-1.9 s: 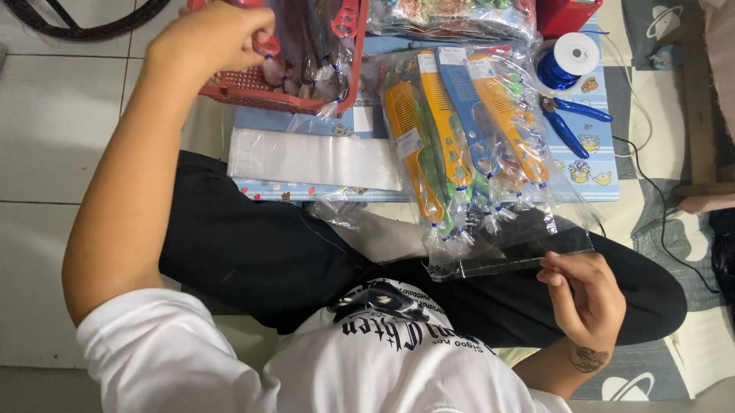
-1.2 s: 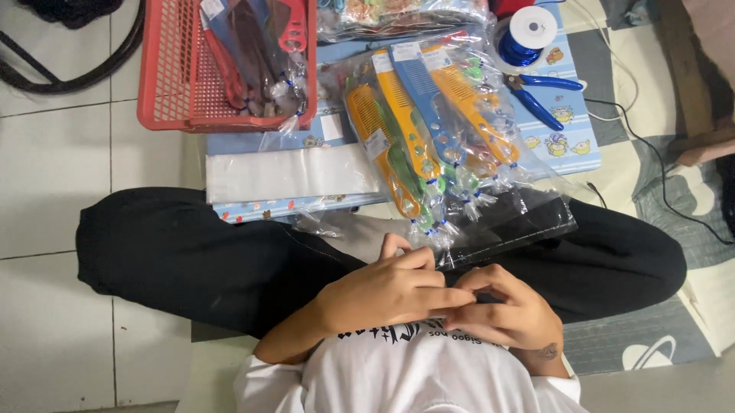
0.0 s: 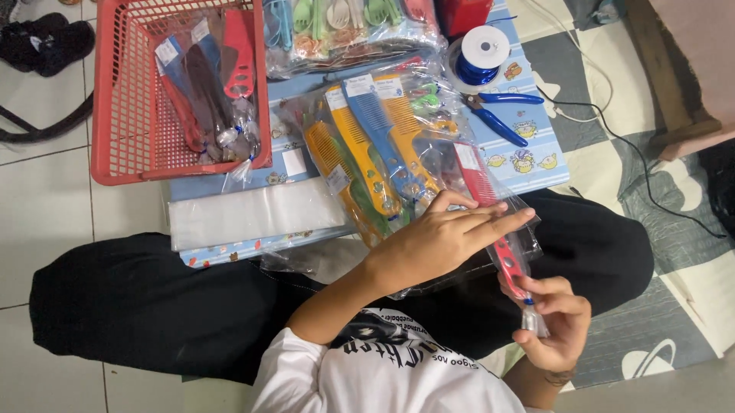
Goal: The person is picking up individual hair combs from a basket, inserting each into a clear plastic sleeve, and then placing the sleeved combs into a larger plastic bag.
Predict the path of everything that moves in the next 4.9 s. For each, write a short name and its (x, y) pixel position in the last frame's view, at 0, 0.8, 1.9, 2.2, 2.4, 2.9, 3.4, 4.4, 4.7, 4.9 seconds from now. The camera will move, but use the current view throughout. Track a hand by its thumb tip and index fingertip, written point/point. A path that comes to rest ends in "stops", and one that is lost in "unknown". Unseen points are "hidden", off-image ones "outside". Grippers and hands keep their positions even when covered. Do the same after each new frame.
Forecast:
red comb in clear sleeve: (491, 224) (450, 157) (422, 120) (408, 120) (391, 130) stops
black comb in clear sleeve: (208, 92) (208, 92) (208, 92) (208, 92) (208, 92) (208, 92) (202, 91) (463, 190) (459, 182) (459, 189)
large clear plastic bag of combs: (402, 170) (393, 162) (402, 162) (397, 163) (394, 170) (382, 191) (379, 194) (357, 194) stops
left hand: (483, 229)/(526, 216) (484, 227)/(524, 211) (489, 235)/(520, 221) (489, 240)/(513, 223) (472, 259)/(503, 231) (155, 97)/(157, 74) (191, 94)/(171, 58) (428, 297)/(447, 282) (399, 297)/(424, 282) (379, 268)/(396, 248)
right hand: (522, 336)/(543, 309) (511, 238)/(509, 228) (462, 251)/(461, 221) (461, 242)/(466, 206) (456, 237)/(465, 196) (455, 307)/(447, 256) (448, 316)/(438, 272) (433, 293)/(468, 288) (494, 273)/(517, 262) (515, 266)/(527, 249)

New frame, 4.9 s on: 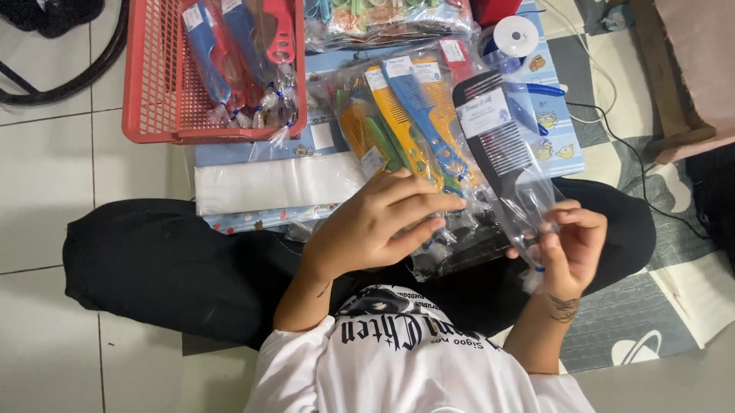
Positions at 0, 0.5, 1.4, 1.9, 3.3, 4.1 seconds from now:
black comb in clear sleeve: (503, 161) (546, 276) (514, 221) (466, 161) (439, 115) (439, 115)
left hand: (441, 222)/(460, 203) (421, 242)/(449, 248) (455, 226)/(496, 219) (471, 233)/(493, 221) (472, 249)/(494, 213) (236, 117)/(219, 78)
right hand: (551, 236)/(563, 221) (619, 314)/(613, 302) (573, 263)/(567, 257) (496, 246)/(515, 189) (487, 243)/(505, 189) (535, 295)/(519, 275)

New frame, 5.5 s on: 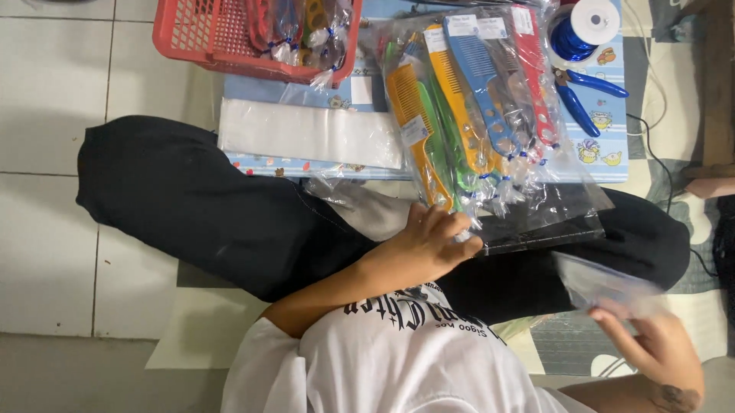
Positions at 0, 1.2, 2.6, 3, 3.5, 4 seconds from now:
blue comb in clear sleeve: (609, 289) (467, 185) (412, 105) stops
red comb in clear sleeve: (260, 21) (260, 21) (260, 21) (361, 60) (495, 112) (639, 168)
left hand: (442, 241)/(483, 241) (460, 236)/(491, 232) (413, 207)/(431, 193) outside outside (453, 241)/(533, 256)
right hand: (599, 321)/(592, 316) (536, 278)/(551, 217) (464, 246)/(466, 232) (517, 265)/(510, 225) (530, 272)/(521, 237) (512, 286)/(526, 266)

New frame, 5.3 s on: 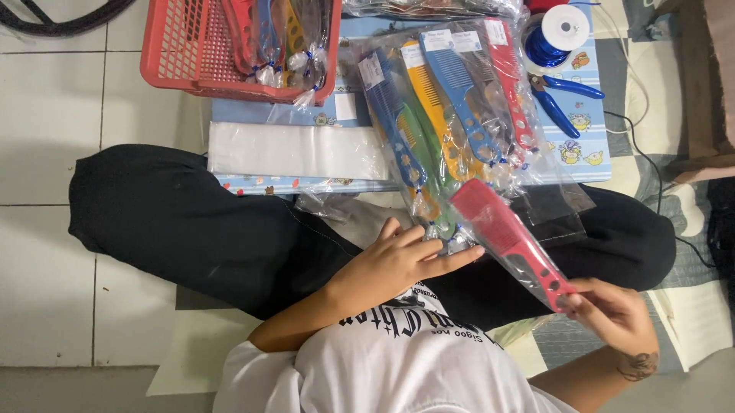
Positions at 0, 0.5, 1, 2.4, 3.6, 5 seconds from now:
red comb in clear sleeve: (511, 243) (451, 158) (426, 114) (416, 105) stops
blue comb in clear sleeve: (268, 25) (268, 25) (268, 25) outside (514, 192) (545, 285)
large clear plastic bag of combs: (462, 135) (462, 135) (462, 133) (464, 151) (464, 138) (458, 133)
left hand: (413, 245)/(476, 251) (425, 256)/(474, 250) (432, 256)/(477, 255) (280, 46)/(272, 2) (481, 294)/(504, 262) (431, 239)/(483, 233)
right hand: (575, 300)/(562, 292) (516, 247)/(525, 219) (468, 228)/(463, 186) (507, 265)/(496, 237) (503, 274)/(535, 256) (647, 314)/(626, 296)

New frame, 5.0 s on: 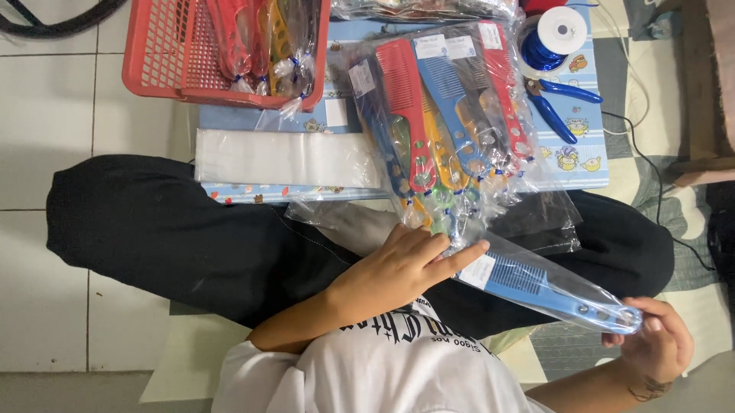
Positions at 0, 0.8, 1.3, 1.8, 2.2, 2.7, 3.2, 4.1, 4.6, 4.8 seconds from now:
blue comb in clear sleeve: (546, 293) (522, 261) (530, 261) (517, 231) (452, 153) (441, 106) (440, 114) stops
large clear plastic bag of combs: (454, 140) (454, 136) (450, 134) (454, 132) (457, 134) (455, 134) (462, 143) (470, 153) stops
left hand: (427, 248)/(481, 244) (434, 250)/(481, 239) (434, 250)/(484, 246) (445, 255)/(488, 256) (444, 261)/(488, 266) (448, 263)/(489, 271) (461, 234)/(488, 201) (466, 104)/(471, 68) unknown
right hand: (650, 324)/(629, 304) (621, 307)/(606, 288) (619, 298)/(607, 290) (593, 293)/(586, 280) (488, 263)/(507, 239) (458, 246)/(474, 189) (469, 248)/(482, 193) (497, 266)/(504, 222) (477, 266)/(469, 247) (455, 252)/(459, 239)

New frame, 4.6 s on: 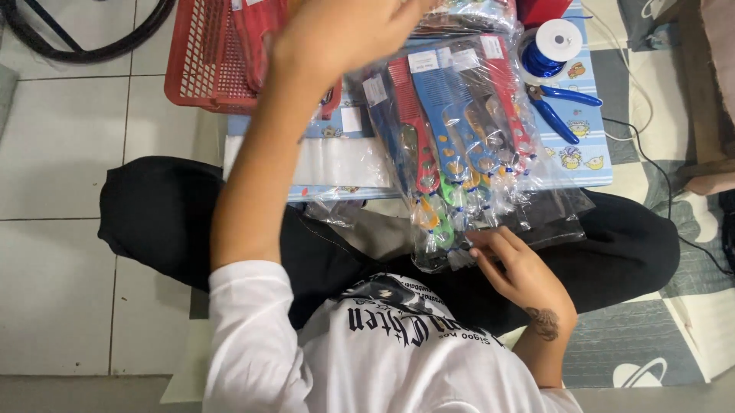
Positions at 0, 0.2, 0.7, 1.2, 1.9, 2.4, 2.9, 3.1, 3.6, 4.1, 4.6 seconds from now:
black comb in clear sleeve: hidden hidden (320, 29) (312, 37) (242, 117) (440, 270) (506, 259) (572, 277) (583, 309) (518, 270) (507, 208)
black comb in clear sleeve: hidden hidden hidden hidden (262, 200) (407, 218) (472, 252) (433, 218) (379, 173) (423, 189) (423, 189)
right hand: (476, 255)/(468, 238) (455, 242)/(459, 231) (511, 261)/(504, 242) (508, 264)/(500, 241) (584, 299)/(572, 272) (433, 268)/(420, 280) (482, 285)/(473, 263) (528, 294)/(524, 271) (612, 342)/(615, 296) (552, 310)/(552, 267) (532, 277)/(543, 234)

